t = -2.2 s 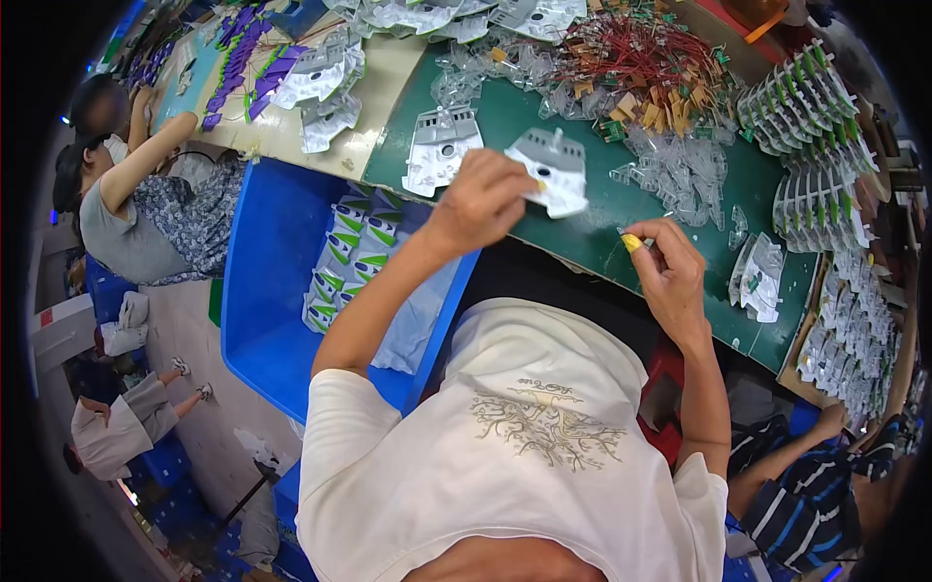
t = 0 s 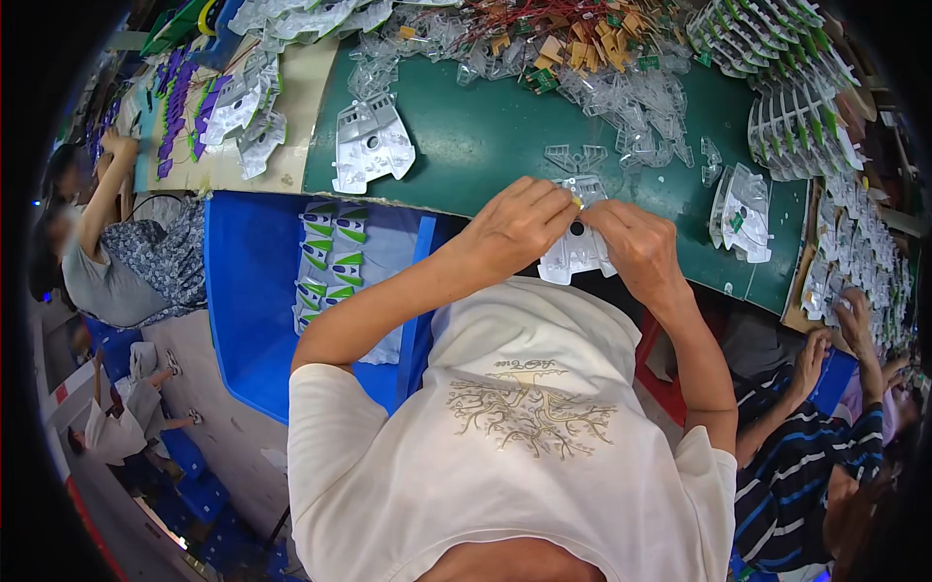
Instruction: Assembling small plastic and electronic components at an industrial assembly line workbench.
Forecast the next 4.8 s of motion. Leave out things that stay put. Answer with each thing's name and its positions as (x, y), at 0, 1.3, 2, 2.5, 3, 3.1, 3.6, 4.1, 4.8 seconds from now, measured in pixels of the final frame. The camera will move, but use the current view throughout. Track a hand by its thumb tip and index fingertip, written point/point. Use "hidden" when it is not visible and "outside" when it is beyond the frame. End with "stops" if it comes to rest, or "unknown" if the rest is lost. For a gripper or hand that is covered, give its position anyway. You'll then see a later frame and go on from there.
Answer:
white plastic toy shell: (577, 233) (586, 229) (588, 231) (595, 232) (742, 220) (748, 220) (760, 207) stops
wire with small circuit board: hidden hidden (607, 255) (583, 251) (731, 237) (738, 234) hidden hidden hidden
clear plastic insert: (582, 194) (592, 193) (602, 200) (613, 207) hidden hidden hidden hidden hidden
left hand: (551, 228)/(571, 208) (569, 222)/(574, 211) (571, 221)/(615, 179) (575, 217)/(612, 176) (672, 441)/(749, 312) (678, 552)/(814, 377) unknown
right hand: (603, 227)/(591, 215) (612, 235)/(616, 214) (639, 259)/(625, 236) (642, 261)/(646, 243) (761, 264)/(771, 257) (769, 262)/(777, 257) (726, 219)/(752, 191) (622, 28)/(619, 16) (604, 4)/(607, 6)

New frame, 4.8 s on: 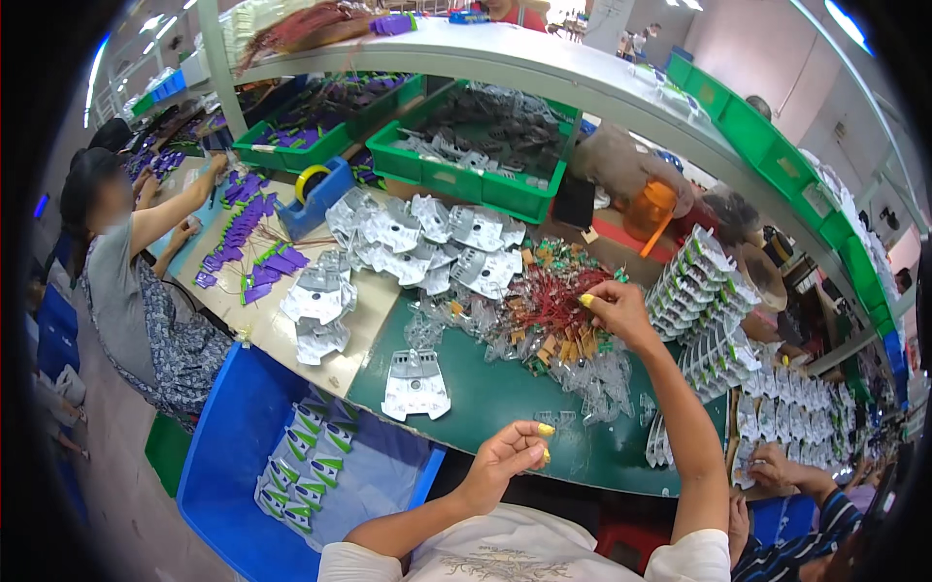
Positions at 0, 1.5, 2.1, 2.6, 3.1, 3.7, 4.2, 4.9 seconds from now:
wire with small circuit board: (578, 301) (562, 362) (542, 383) (540, 397) hidden hidden hidden (588, 358)
left hand: (536, 450)/(547, 434) (531, 382)/(536, 361) (533, 386)/(531, 372) (537, 405)/(534, 393) (483, 408)/(465, 374) (554, 411)/(548, 363) (538, 375)/(540, 358) (438, 429)/(432, 398)
right hand: (585, 300)/(586, 300) (588, 355)/(586, 348) (555, 392)/(548, 374) (549, 405)/(542, 398) (589, 307)/(582, 296) (575, 294)/(561, 290) (669, 257)/(653, 254) (592, 363)/(587, 359)

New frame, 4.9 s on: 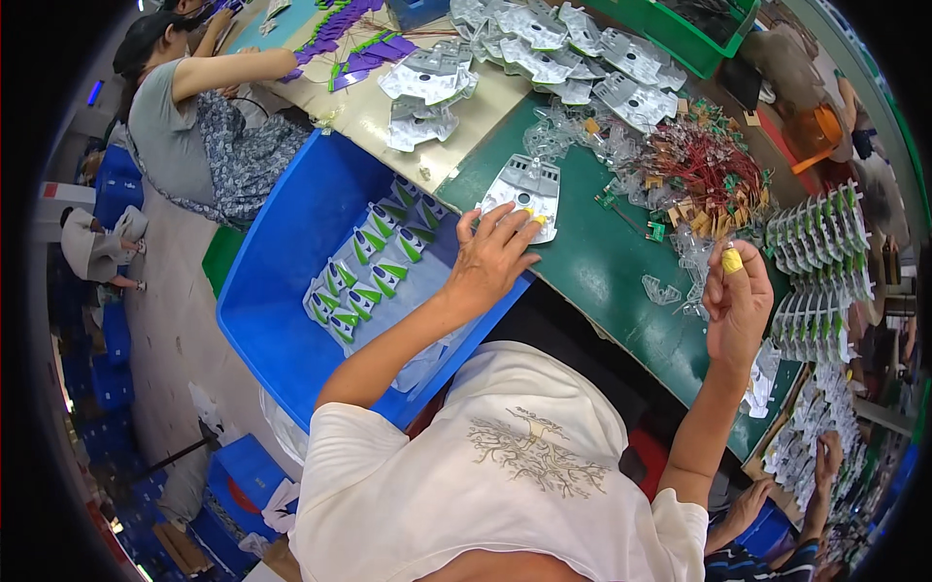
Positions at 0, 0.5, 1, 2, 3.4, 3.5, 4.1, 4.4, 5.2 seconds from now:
white plastic toy shell: (523, 196) (569, 260) (572, 262) (585, 293) (594, 298) (592, 297) (597, 300) (713, 360) (775, 377)
wire with small circuit board: (728, 247) (612, 284) hidden hidden (604, 323) (602, 325) (575, 312) (695, 369) hidden
clear plastic insert: hidden hidden hidden (575, 252) (606, 273) (607, 275) hidden hidden hidden
left hand: (530, 262)/(537, 224) (562, 318)/(575, 292) (562, 274)/(557, 256) (549, 265)/(567, 250) (575, 291)/(614, 249) (574, 290)/(611, 246) (572, 278)/(601, 241) (587, 271)/(603, 238) (603, 319)/(613, 312)
right hand: (730, 254)/(726, 247) (626, 299)/(623, 289) (586, 274)/(588, 265) (603, 304)/(597, 289) (626, 315)/(613, 292) (616, 323)/(608, 304) (622, 330)/(632, 317) (721, 405)/(734, 399) (629, 258)/(631, 238)

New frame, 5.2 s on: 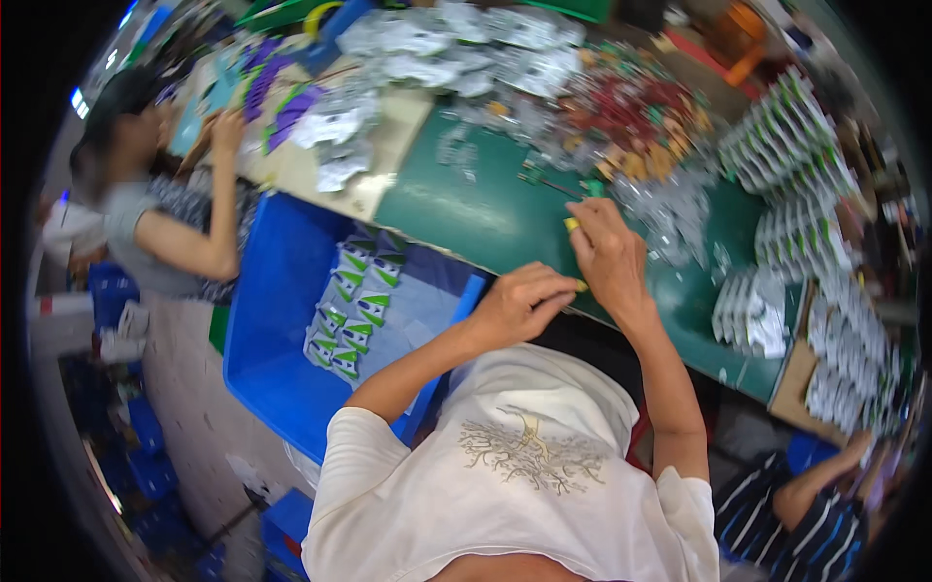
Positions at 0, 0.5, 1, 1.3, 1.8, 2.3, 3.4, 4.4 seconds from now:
white plastic toy shell: (338, 116) (338, 116) (338, 116) (338, 116) (338, 116) (338, 116) (532, 256) (546, 273)
wire with small circuit board: (553, 183) (571, 218) (594, 266) (607, 297) (582, 274) (577, 280) hidden hidden
clear plastic insert: hidden hidden hidden (473, 168) (473, 168) (473, 168) (473, 168) (499, 211)
left hand: (567, 299)/(575, 289) (540, 287)/(547, 274) (567, 254)/(586, 242) (574, 263)/(593, 250) (570, 278)/(570, 260) (562, 283)/(576, 270) (525, 295)/(528, 268) (475, 245)/(496, 225)
right hand: (579, 231)/(575, 211) (601, 216)/(590, 202) (647, 264)/(636, 302) (651, 278)/(635, 325) (589, 291)/(583, 279) (574, 291)/(568, 281) (575, 266)/(573, 257) (577, 280)/(565, 264)

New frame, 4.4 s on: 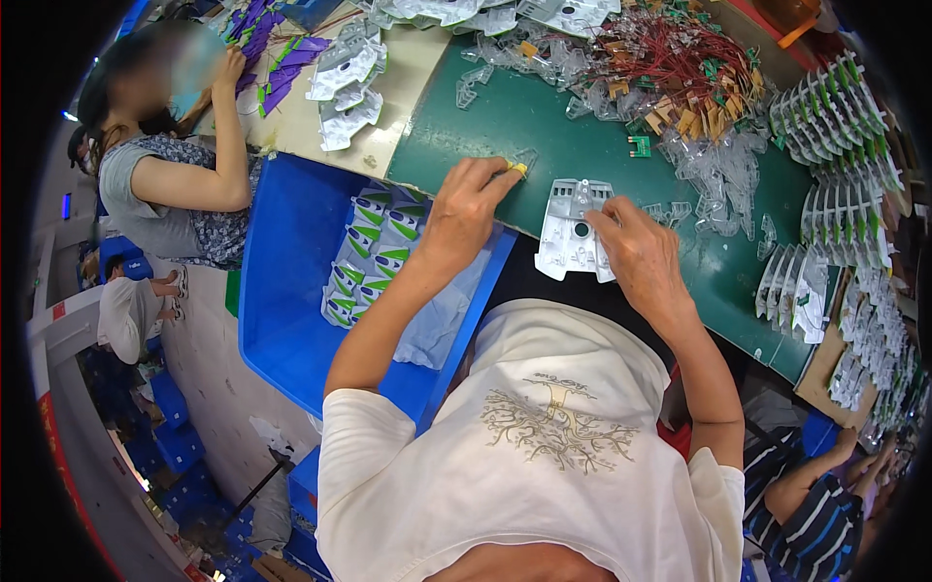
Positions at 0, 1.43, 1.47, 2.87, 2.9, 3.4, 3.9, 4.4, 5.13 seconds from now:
white plastic toy shell: (578, 230) (587, 237) (586, 237) (825, 301) stops
wire with small circuit board: hidden hidden hidden hidden hidden (716, 123) (684, 208) (658, 226) (614, 232)
clear plastic insert: (521, 160) (606, 208) (605, 208) hidden hidden hidden hidden hidden hidden
left hand: (495, 197)/(518, 175) (571, 228)/(600, 173) (570, 228)/(599, 172) (620, 260)/(641, 219) (620, 259)/(641, 219) (609, 247)/(624, 226) (621, 225)/(630, 191) (640, 231)/(639, 217) (603, 237)/(613, 215)
right hand: (612, 237)/(598, 219) (633, 255)/(620, 233) (633, 258)/(619, 236) (821, 340)/(831, 336) (822, 344)/(832, 340) (727, 148)/(724, 129) (701, 226)/(708, 215) (670, 253)/(677, 235) (620, 245)/(614, 234)

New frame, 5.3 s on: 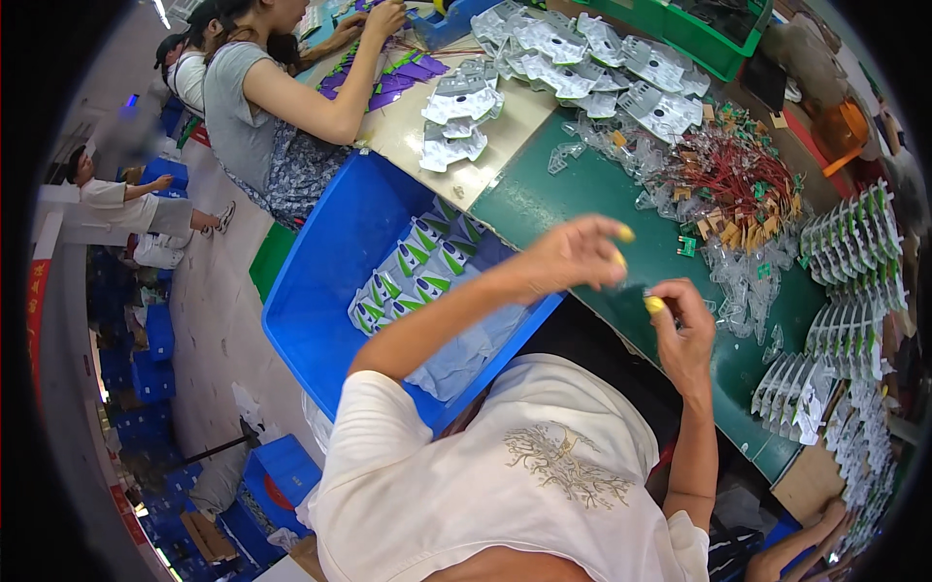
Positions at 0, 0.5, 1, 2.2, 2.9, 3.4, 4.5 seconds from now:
white plastic toy shell: (463, 99) (467, 93) (615, 284) (630, 314) (635, 317) (638, 319) (700, 349)
wire with small circuit board: (641, 291) (678, 309) hidden hidden hidden hidden (671, 368)
clear plastic insert: (561, 157) (561, 157) (561, 157) (602, 252) (646, 289) (655, 294) hidden
left hand: (617, 274)/(627, 238) (460, 114)/(465, 103) (594, 315)/(599, 296) (582, 263)/(600, 244) (622, 306)/(637, 291) (623, 308)/(662, 270) (620, 265)/(637, 227)
right hand: (654, 303)/(652, 297) (680, 321)/(683, 314) (639, 296)/(643, 288) (656, 325)/(647, 307) (657, 316)/(662, 304) (663, 332)/(665, 316) (714, 390)/(728, 382)

